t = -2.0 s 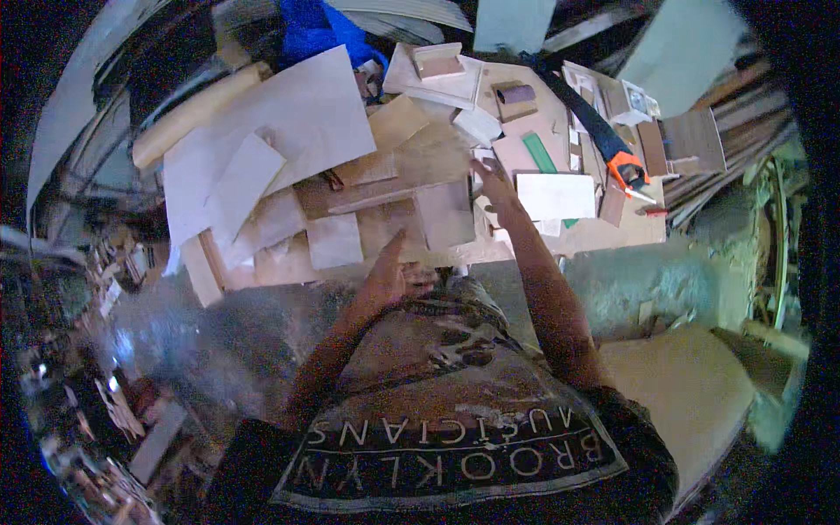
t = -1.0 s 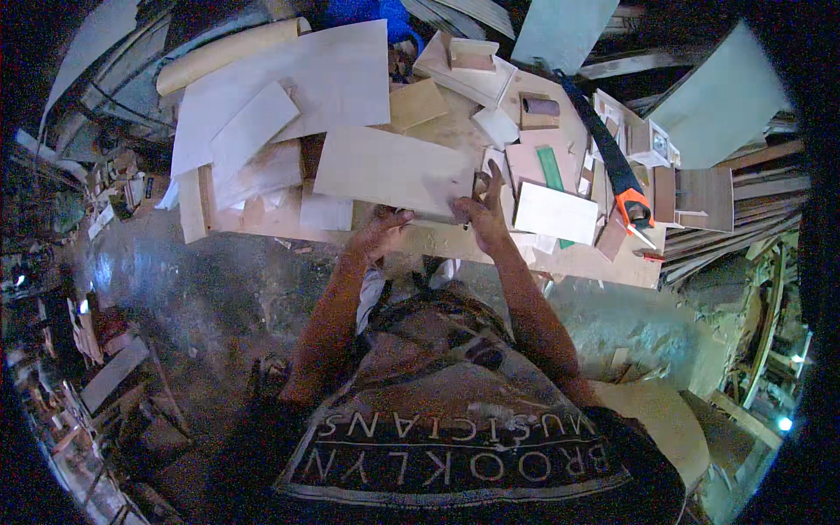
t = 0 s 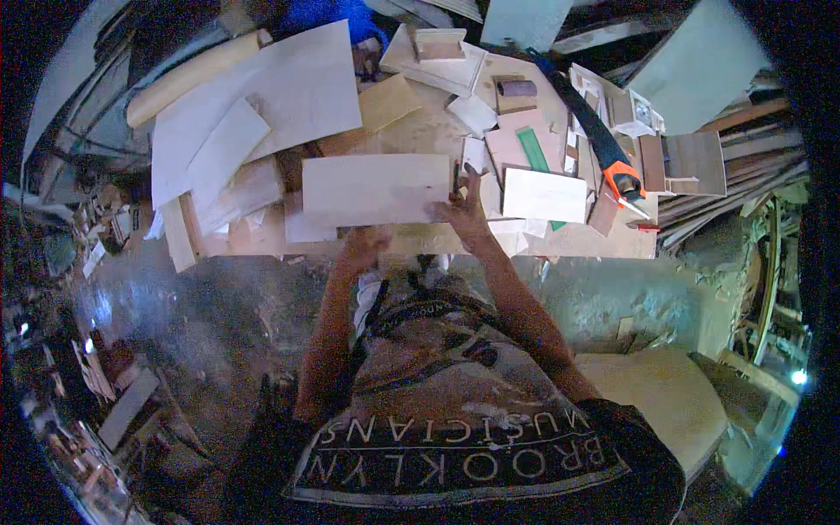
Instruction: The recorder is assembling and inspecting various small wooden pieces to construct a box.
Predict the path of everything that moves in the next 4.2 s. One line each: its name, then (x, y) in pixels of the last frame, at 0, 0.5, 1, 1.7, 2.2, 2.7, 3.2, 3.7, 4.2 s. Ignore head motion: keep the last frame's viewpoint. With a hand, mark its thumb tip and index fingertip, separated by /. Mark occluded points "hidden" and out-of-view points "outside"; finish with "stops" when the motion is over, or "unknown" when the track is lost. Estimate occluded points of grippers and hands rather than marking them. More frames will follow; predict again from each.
rectangular plywood panel: (375, 190) (370, 188) (374, 183) (367, 186) (369, 185) (369, 185) (367, 180) (358, 196) (411, 203)
small wooden box: hidden hidden (427, 200) (420, 204) (423, 201) (425, 202) (424, 201) (426, 191) (484, 185)
left hand: (379, 263)/(381, 236) (416, 221)/(420, 167) (407, 225)/(435, 180) (414, 224)/(437, 180) (417, 223)/(439, 178) (411, 226)/(439, 169) (410, 222)/(439, 168) (397, 230)/(426, 153) (400, 238)/(418, 103)
right hand: (434, 205)/(464, 163) (428, 214)/(465, 175) (440, 236)/(446, 212) (433, 227)/(439, 210) (433, 228)/(440, 208) (432, 227)/(442, 211) (432, 228)/(443, 211) (433, 241)/(472, 168) (496, 282)/(573, 146)

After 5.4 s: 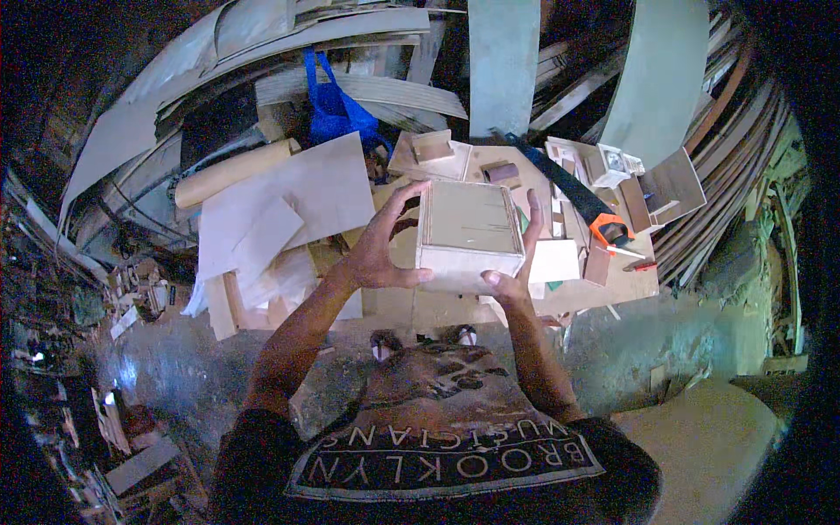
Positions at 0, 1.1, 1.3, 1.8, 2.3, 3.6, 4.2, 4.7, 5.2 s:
rectangular plywood panel: (417, 262) (397, 283) (396, 284) (394, 288) (362, 284) hidden (361, 295) (380, 296) (401, 297)
small wooden box: (470, 236) (449, 232) (448, 234) (447, 235) (423, 225) (418, 227) (419, 229) (428, 235) (451, 264)
left hand: (429, 278)/(426, 184) (423, 206)/(425, 214) (420, 206)/(425, 218) (414, 209)/(424, 217) (382, 205)/(402, 212) unknown
right hand: (489, 272)/(531, 192) (494, 216)/(470, 217) (494, 218)/(472, 221) (491, 221)/(473, 222) (486, 246)/(494, 228) (474, 243)/(498, 218) (455, 256)/(507, 214) (469, 254)/(498, 225) (477, 264)/(507, 229)

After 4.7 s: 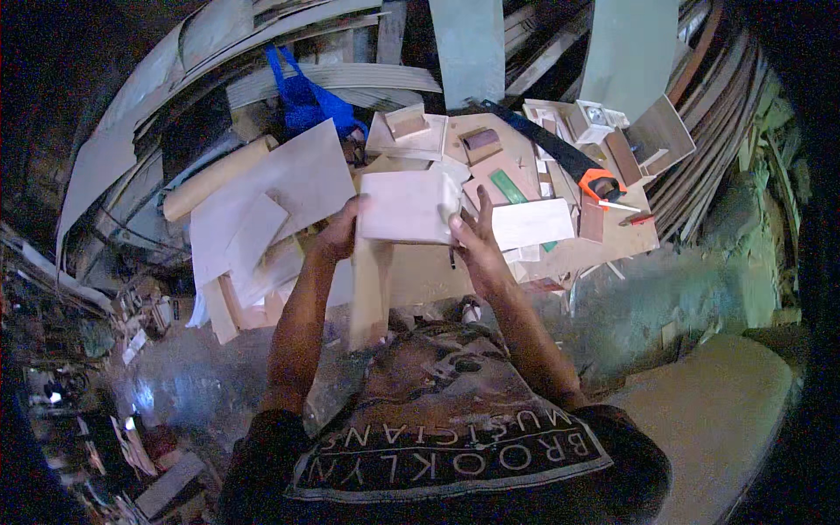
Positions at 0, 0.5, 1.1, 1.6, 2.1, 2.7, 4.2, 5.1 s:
rectangular plywood panel: (370, 276) (386, 271) (388, 266) (392, 270) (394, 266) (383, 280) (380, 280) (378, 288)
small wooden box: (409, 207) (434, 232) (440, 234) (440, 234) (443, 232) (433, 235) (427, 236) (404, 252)
left hand: (361, 201)/(372, 192) (401, 230)/(397, 190) (405, 258)/(400, 188) (402, 254)/(398, 188) (401, 256)/(400, 185) (403, 230)/(396, 204) (390, 235)/(397, 218) (389, 258)/(389, 241)
right hand: (449, 219)/(479, 189) (460, 228)/(490, 192) (467, 261)/(497, 199) (469, 257)/(495, 199) (472, 260)/(498, 198) (457, 237)/(482, 212) (450, 237)/(474, 225) (424, 240)/(446, 222)

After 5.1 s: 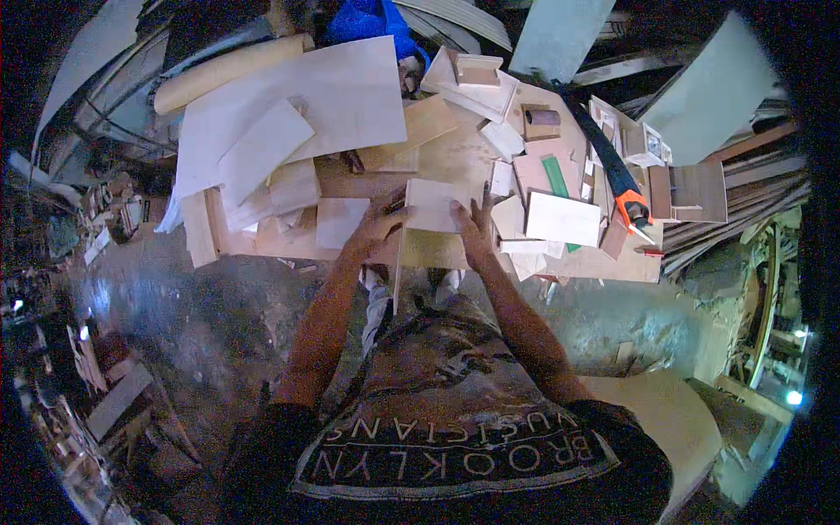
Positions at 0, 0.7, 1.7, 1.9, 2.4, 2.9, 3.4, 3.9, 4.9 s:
dark pencil: (484, 196) (484, 196) (484, 196) (484, 196) (484, 196) (484, 196) (484, 196) (487, 213) (396, 177)
left hand: (414, 211)/(415, 190) (412, 224)/(407, 178) (412, 212)/(410, 177) (413, 213)/(407, 177) (388, 205)/(381, 183) (339, 240)/(331, 227) (342, 238)/(335, 229) (412, 239)/(386, 197) (419, 232)/(406, 220)
right hand: (458, 203)/(480, 187) (443, 234)/(447, 174) (440, 235)/(445, 170) (439, 239)/(444, 172) (433, 241)/(438, 174) (523, 216)/(542, 196) (528, 300)/(527, 298) (479, 221)/(482, 192) (423, 193)/(405, 176)

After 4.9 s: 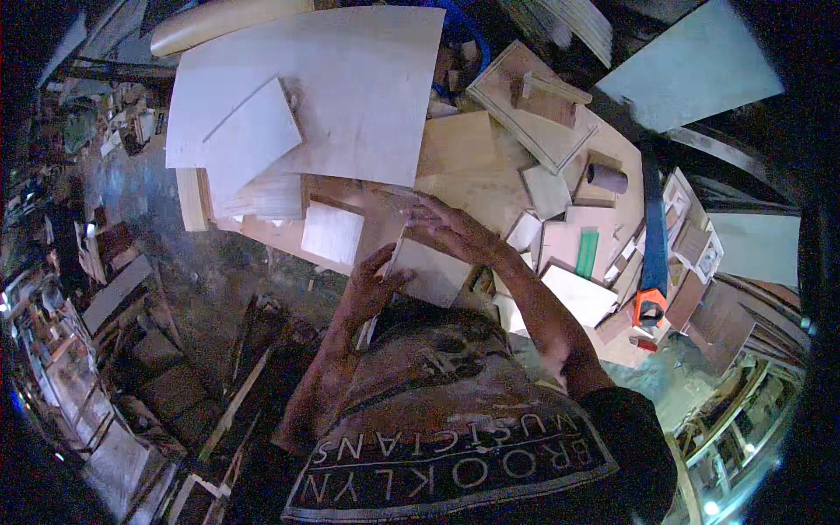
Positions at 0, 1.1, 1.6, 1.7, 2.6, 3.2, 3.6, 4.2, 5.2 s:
small wooden box: (432, 272) (429, 274) (430, 275) (435, 273) (422, 287) (419, 282) (418, 280) (416, 291) (421, 267)
dark pencil: (404, 196) (411, 198) (405, 226) (407, 227) (432, 221) hidden hidden hidden hidden
left hand: (408, 273)/(401, 247) (405, 274)/(397, 241) (398, 255)/(394, 230) (394, 251)/(390, 236) (401, 245)/(400, 231) (394, 256)/(395, 231) (396, 251)/(398, 228) (395, 247)/(394, 224) (400, 240)/(402, 206)
right hand: (427, 229)/(414, 197) (421, 217)/(408, 192) (409, 240)/(404, 190) (409, 238)/(404, 189) (422, 279)/(432, 209) (427, 281)/(431, 229) (427, 280)/(438, 222) (426, 285)/(436, 222) (437, 275)/(449, 203)

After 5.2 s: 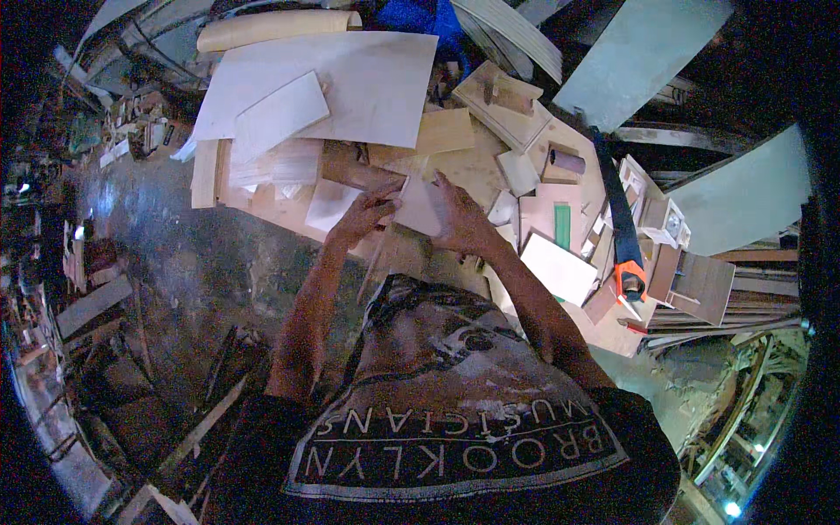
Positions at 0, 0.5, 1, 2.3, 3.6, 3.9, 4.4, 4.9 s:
rectangular plywood panel: (382, 241) (384, 245) (384, 257) (381, 242) (361, 235) stops
small wooden box: (423, 207) (424, 213) (420, 215) (424, 214) (464, 225) (462, 223) (444, 217) (453, 260)
left hand: (401, 205)/(402, 184) (400, 207)/(400, 190) (397, 205)/(398, 188) (386, 243)/(383, 227) (383, 236)/(368, 209) (442, 258)/(430, 220) (386, 252)/(373, 234) (430, 281)/(432, 226)
right hand: (432, 241)/(443, 172) (426, 244)/(437, 178) (425, 246)/(436, 180) (435, 247)/(452, 183) (488, 260)/(509, 193) (490, 254)/(510, 189) (470, 252)/(492, 183) (463, 312)/(514, 255)

